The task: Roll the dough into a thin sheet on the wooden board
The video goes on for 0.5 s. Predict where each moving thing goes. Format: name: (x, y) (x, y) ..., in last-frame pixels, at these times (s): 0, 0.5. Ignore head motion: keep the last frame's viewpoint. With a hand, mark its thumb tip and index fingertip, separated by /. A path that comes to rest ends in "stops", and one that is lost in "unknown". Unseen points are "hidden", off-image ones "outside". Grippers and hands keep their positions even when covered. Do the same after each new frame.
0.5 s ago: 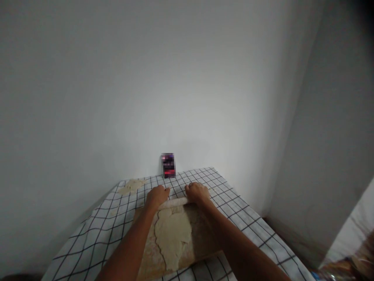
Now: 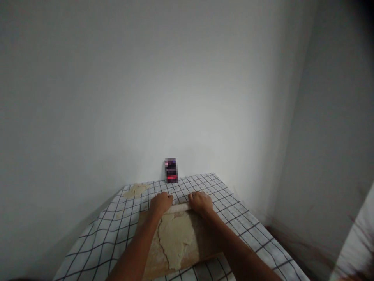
pale wooden rolling pin: (179, 208) (183, 215)

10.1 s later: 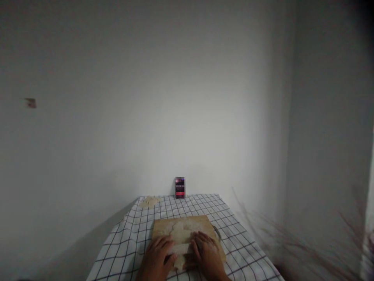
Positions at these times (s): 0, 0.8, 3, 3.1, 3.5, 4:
pale wooden rolling pin: (182, 249) (185, 225) (183, 237) (184, 236) (184, 232) (195, 224)
left hand: (173, 254)/(178, 243) (182, 215)/(181, 218) (176, 234)/(177, 236) (176, 231)/(177, 235) (167, 225)/(170, 224) (184, 245)/(181, 230)
right hand: (195, 242)/(189, 243) (190, 211)/(192, 218) (191, 230)/(192, 231) (192, 228)/(192, 231) (188, 235)/(196, 231) (199, 226)/(208, 227)

